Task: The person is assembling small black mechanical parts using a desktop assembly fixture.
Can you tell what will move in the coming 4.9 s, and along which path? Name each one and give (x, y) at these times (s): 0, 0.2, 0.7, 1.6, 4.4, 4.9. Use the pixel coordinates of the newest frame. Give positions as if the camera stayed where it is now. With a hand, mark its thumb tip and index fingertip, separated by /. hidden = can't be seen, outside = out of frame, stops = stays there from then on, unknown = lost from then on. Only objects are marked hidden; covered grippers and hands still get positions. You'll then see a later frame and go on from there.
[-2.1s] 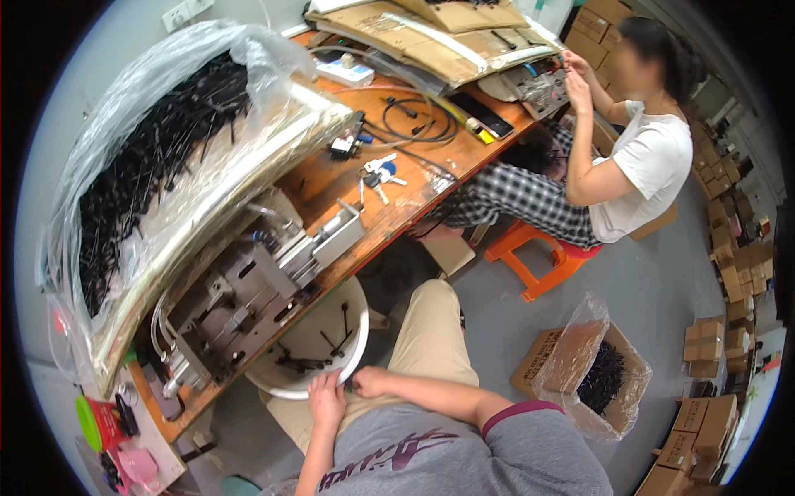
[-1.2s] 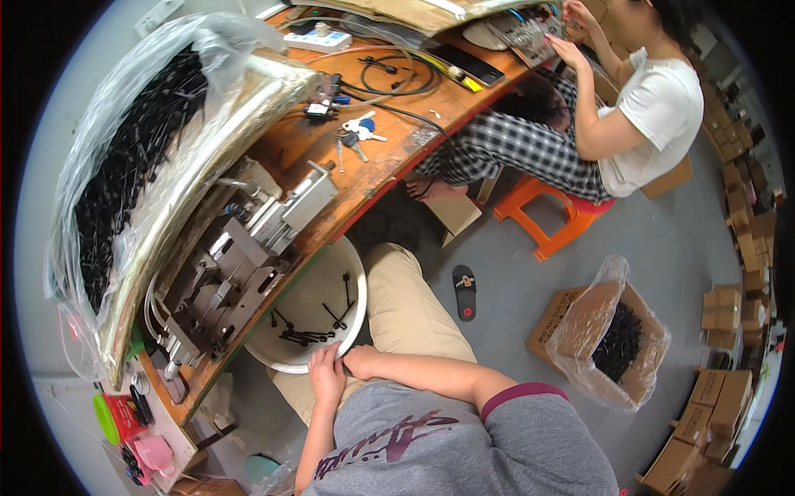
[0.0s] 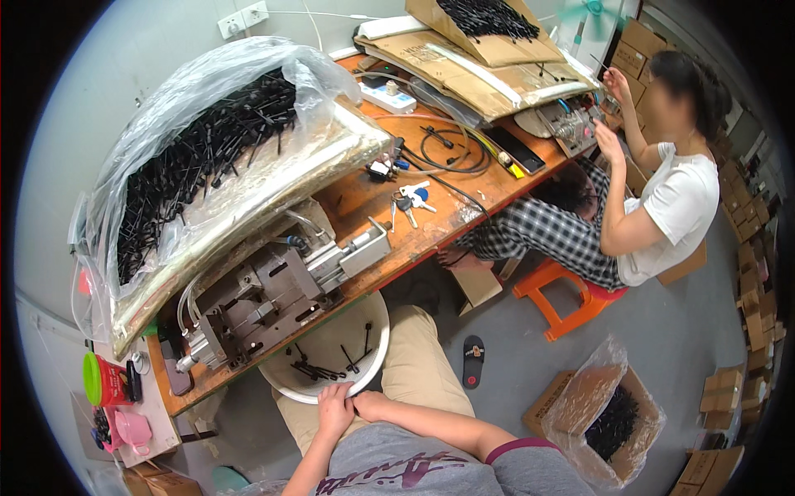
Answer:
left hand: (347, 400)/(351, 385) (352, 397)/(354, 379) (370, 399)/(354, 376) (358, 401)/(352, 389) (101, 463)/(98, 459) unknown
right hand: (353, 409)/(354, 407) (356, 401)/(355, 397) (359, 407)/(351, 398) (363, 422)/(367, 416) (332, 450)/(337, 438) (335, 446)/(335, 436)

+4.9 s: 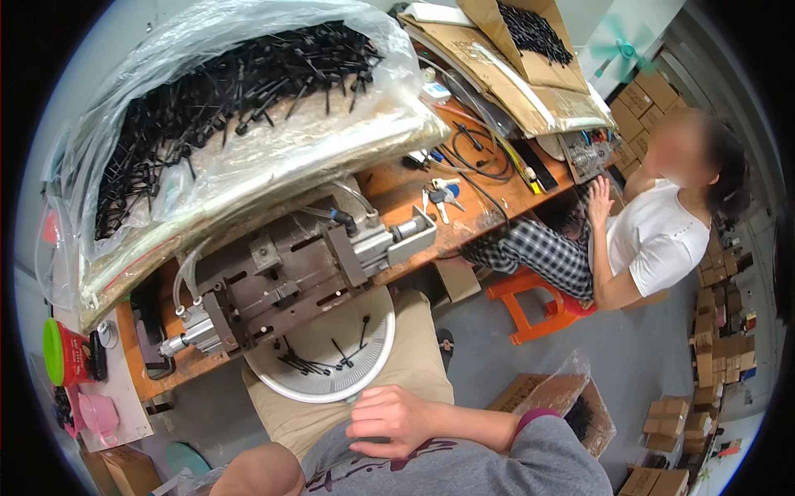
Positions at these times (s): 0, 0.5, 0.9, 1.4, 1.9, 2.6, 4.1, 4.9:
first bunch of black plastic stems: hidden hidden hidden hidden hidden hidden (280, 64) (270, 246)
right hand: (357, 445)/(357, 434) (356, 434)/(351, 423) (360, 435)/(350, 421) (366, 423)/(352, 410) (338, 401)/(329, 396) (220, 143)/(199, 124) (258, 84)/(263, 72) (265, 253)/(258, 237)

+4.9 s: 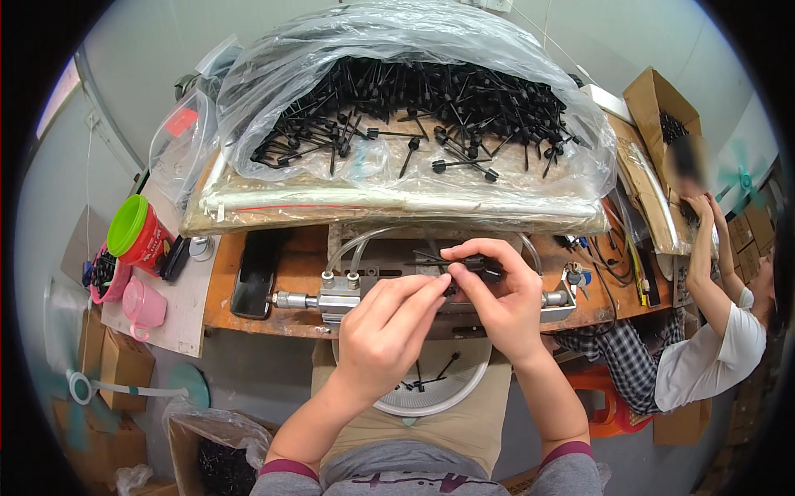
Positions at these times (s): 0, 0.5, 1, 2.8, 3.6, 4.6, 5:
first bunch of black plastic stems: (467, 264) (487, 278) (512, 279) (505, 333) (478, 364) (503, 339) (480, 340)
black plastic stem with cap: hidden hidden hidden hidden hidden (432, 300) (430, 317)
left hand: (438, 306)/(440, 280) (449, 351)/(451, 323) (437, 364)/(435, 349) (430, 369)/(434, 353) (467, 379)/(459, 349) (426, 356)/(432, 338) (458, 392)/(466, 356)
right hand: (457, 268)/(456, 250) (481, 279)/(484, 262) (520, 279)/(525, 263) (500, 340)/(506, 323) (467, 362)/(473, 341) (497, 342)/(509, 333) (489, 344)/(489, 335)

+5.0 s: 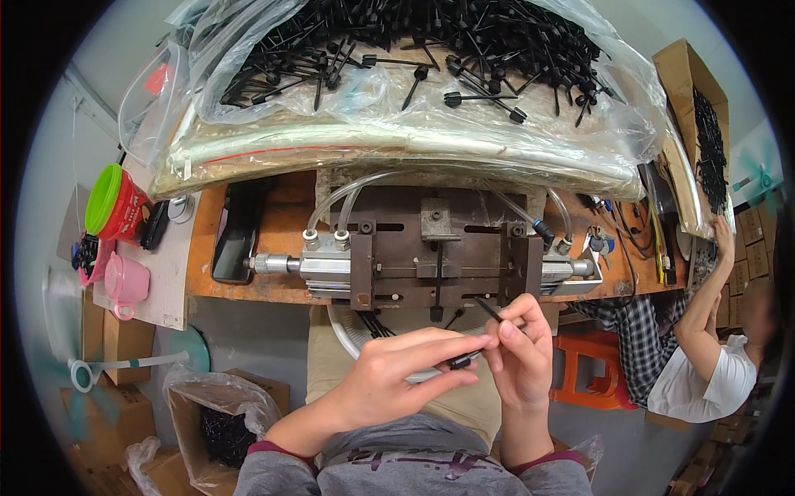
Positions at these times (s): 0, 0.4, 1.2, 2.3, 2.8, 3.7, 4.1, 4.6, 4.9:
first bunch of black plastic stems: (497, 317) (542, 311) (491, 316) (441, 257) hidden hidden hidden hidden hidden
second bunch of black plastic stems: hidden hidden hidden (512, 60) (486, 242) (536, 325) (490, 339) (464, 348) (501, 344)
black plastic stem with cap: (463, 360) (435, 281) (439, 282) hidden hidden hidden hidden hidden hidden
black plastic stem with cap: hidden hidden hidden hidden hidden hidden hidden (404, 356) (427, 382)
left hand: (467, 379)/(480, 339) (437, 342)/(442, 317) (459, 352)/(470, 326) (431, 324)/(437, 311) (449, 331)/(453, 298) (437, 328)/(439, 308) (440, 328)/(446, 311) (447, 387)/(452, 339) (434, 345)/(440, 323)
right hand: (507, 323)/(508, 311) (549, 307)/(543, 276) (497, 307)/(493, 302) (493, 60)/(499, 60) (462, 252)/(461, 255) (517, 294)/(522, 272) (496, 319)/(495, 289) (472, 334)/(467, 303) (496, 316)/(496, 288)

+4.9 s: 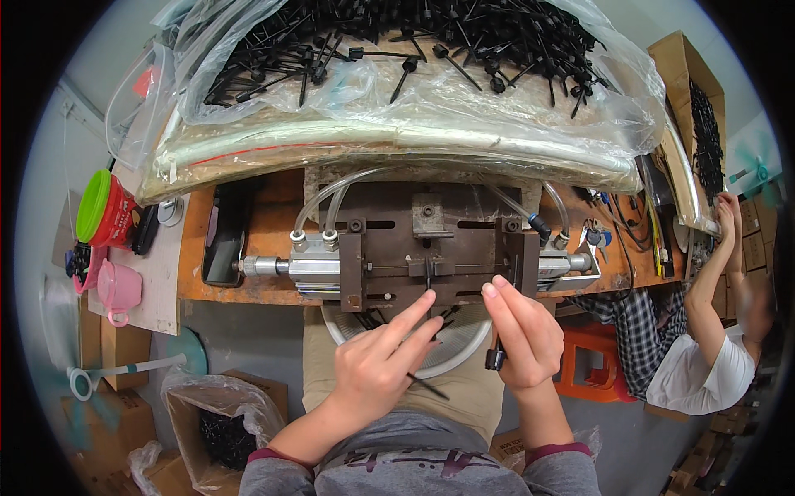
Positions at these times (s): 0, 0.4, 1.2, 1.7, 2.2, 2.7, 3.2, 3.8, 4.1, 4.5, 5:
second bunch of black plastic stems: (498, 343) (519, 349) (496, 324) (534, 304) (459, 290) (431, 259) hidden hidden hidden hidden hidden
black plastic stem with cap: (429, 278) (433, 262) (433, 288) hidden hidden hidden hidden hidden hidden hidden hidden
black plastic stem with cap: (422, 383) (449, 346) (426, 387) (448, 348) (413, 374) (398, 339) (413, 349) (465, 337) (493, 329) (521, 321) (495, 337)
left hand: (429, 345)/(434, 322) (430, 324)/(432, 307) (436, 353)/(439, 333) (429, 324)/(431, 310) (436, 362)/(430, 340) (395, 335)/(432, 338) (412, 361)/(438, 360) (324, 338)/(337, 357) (70, 147)/(82, 146) (202, 208)/(195, 192) (209, 146)/(208, 133)
right hand: (492, 315)/(491, 286) (497, 318)/(502, 306) (480, 312)/(489, 290) (491, 335)/(530, 303) (461, 336)/(465, 322) (445, 333)/(440, 311) (429, 332)/(422, 313) (632, 205)/(614, 207) (563, 299)/(551, 293) (536, 316)/(535, 302) (506, 333)/(506, 321)

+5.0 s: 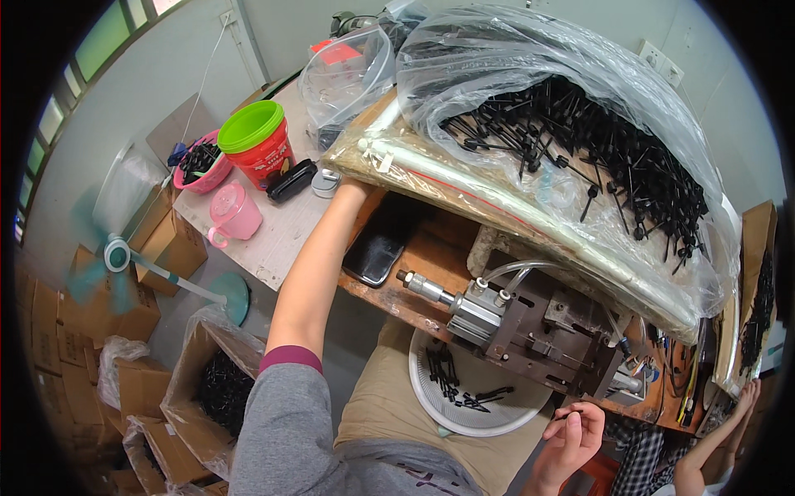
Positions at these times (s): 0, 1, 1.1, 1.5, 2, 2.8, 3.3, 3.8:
black plastic stem with cap: (563, 415) (558, 411) (554, 409) (527, 391) (530, 409) stops
left hand: (381, 149)/(382, 136) (320, 157)/(322, 148) (305, 178)/(312, 167) (472, 404)/(498, 370) (488, 444)/(502, 431) stops
right hand: (573, 414)/(575, 406) (576, 409)/(575, 402) (570, 408)/(573, 400) (548, 387)/(539, 380) (562, 386)/(545, 388) (556, 395)/(540, 395) (551, 396)/(537, 396) (561, 391)/(546, 389)

